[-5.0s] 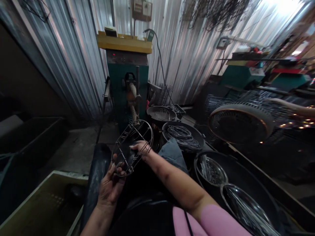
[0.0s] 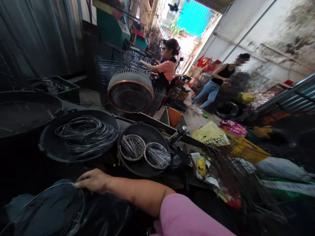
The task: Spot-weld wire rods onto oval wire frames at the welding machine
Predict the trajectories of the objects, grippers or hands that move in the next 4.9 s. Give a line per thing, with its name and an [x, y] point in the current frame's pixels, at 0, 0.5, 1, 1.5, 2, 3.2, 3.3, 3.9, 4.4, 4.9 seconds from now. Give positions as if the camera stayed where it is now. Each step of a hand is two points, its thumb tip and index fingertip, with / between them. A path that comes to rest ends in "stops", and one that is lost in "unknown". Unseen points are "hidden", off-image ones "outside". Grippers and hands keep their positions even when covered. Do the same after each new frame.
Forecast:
oval wire frame: [47, 211] [56, 208] outside outside outside outside outside outside outside outside
right hand: [69, 190]/[73, 187] [75, 204]/[79, 196] [82, 202]/[84, 197] [72, 197]/[75, 195] [59, 211]/[56, 201] [56, 208]/[73, 203] [59, 206]/[72, 203] outside/[26, 229] outside outside

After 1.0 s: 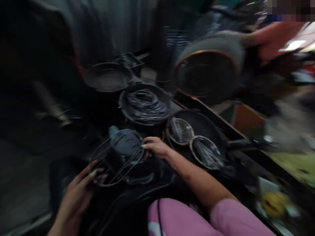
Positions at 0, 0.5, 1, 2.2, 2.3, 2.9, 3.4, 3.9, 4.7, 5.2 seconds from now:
oval wire frame: [118, 157] [114, 161] [109, 167] [110, 159] [110, 159] [101, 167] [104, 187] [106, 192] [105, 172] [103, 168]
left hand: [99, 175]/[96, 164] [90, 182]/[90, 170] [82, 189]/[85, 176] [84, 158]/[86, 153] [86, 159]/[87, 154] [77, 183]/[78, 169] [83, 215]/[81, 198] [87, 215]/[87, 204] [81, 198]/[81, 175] [78, 187]/[74, 174]
right hand: [139, 148]/[140, 146] [134, 141]/[135, 142] [131, 145]/[128, 138] [125, 143]/[133, 146] [127, 142]/[132, 145] [117, 149]/[117, 144] [127, 172]/[123, 171] [129, 174]/[126, 174] [171, 129]/[173, 129] [176, 132]/[176, 131]

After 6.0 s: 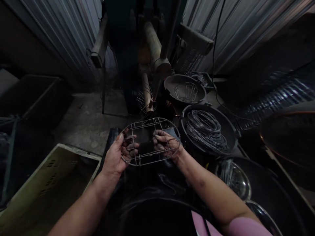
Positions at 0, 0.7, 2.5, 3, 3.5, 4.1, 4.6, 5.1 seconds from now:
oval wire frame: [150, 141] [153, 142] [150, 143] [153, 160] [152, 149] [155, 142] stops
left hand: [123, 136]/[128, 131] [127, 135]/[132, 130] [126, 140]/[129, 134] [138, 146]/[138, 141] [134, 140]/[135, 136] [129, 137]/[132, 133] stops
right hand: [157, 138]/[155, 134] [158, 136]/[157, 134] [199, 134]/[199, 135] unknown

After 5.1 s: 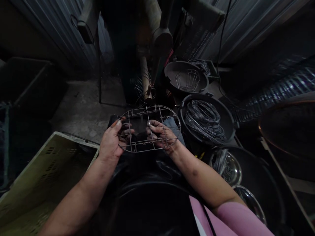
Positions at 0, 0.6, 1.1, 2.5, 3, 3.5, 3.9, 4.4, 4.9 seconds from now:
oval wire frame: [149, 128] [148, 123] [149, 116] [152, 111] [159, 115] [165, 119] [169, 124] [160, 124] [159, 122]
short straight wire rod: [150, 127] [150, 121] [151, 113] [155, 108] [162, 113] [168, 117] [170, 122] [161, 123] [160, 121]
short straight wire rod: hidden hidden hidden hidden hidden hidden [168, 129] [153, 122] [152, 120]
left hand: [122, 123]/[125, 119] [124, 117]/[125, 114] [124, 108]/[123, 105] [126, 102]/[128, 99] unknown
right hand: [150, 127]/[150, 125] [151, 124]/[150, 122] [152, 116]/[152, 115] [155, 109]/[153, 108] [228, 156]/[228, 157] [234, 160]/[234, 159] [168, 133]/[166, 129] [153, 122]/[152, 120] [153, 120]/[152, 118]

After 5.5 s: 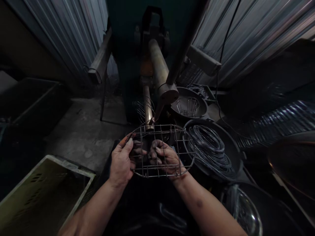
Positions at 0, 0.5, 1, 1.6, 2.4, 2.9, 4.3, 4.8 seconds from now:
oval wire frame: [162, 151] [161, 146] [161, 146] [163, 146] [151, 176] [181, 176] [155, 144] [162, 145]
short straight wire rod: [163, 149] [163, 145] [163, 145] [164, 144] hidden hidden [154, 143] [156, 145]
short straight wire rod: [156, 149] [155, 144] [156, 144] [157, 144] hidden hidden [161, 143] [164, 145]
left hand: [134, 140]/[133, 135] [134, 136]/[134, 131] [135, 136]/[135, 130] [135, 134]/[135, 129] [142, 160]/[141, 142] [154, 192]/[157, 161] [136, 125]/[137, 124] [144, 124]/[143, 124]
right hand: [156, 149]/[155, 146] [157, 146]/[156, 143] [156, 146]/[156, 143] [158, 144]/[156, 141] [194, 161]/[196, 159] [200, 155]/[194, 148] [183, 133]/[182, 130] [189, 135]/[189, 132]

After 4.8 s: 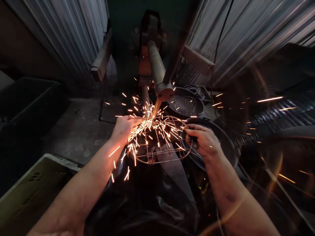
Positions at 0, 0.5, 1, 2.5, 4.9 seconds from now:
left hand: [143, 119]/[143, 119] [143, 125]/[143, 122] [154, 134]/[144, 121] [151, 131]/[147, 119] [152, 159]/[155, 152]
right hand: [186, 129]/[186, 127] [186, 135]/[186, 129] [184, 137]/[184, 131] [184, 136]/[185, 130] [223, 177]/[220, 172]

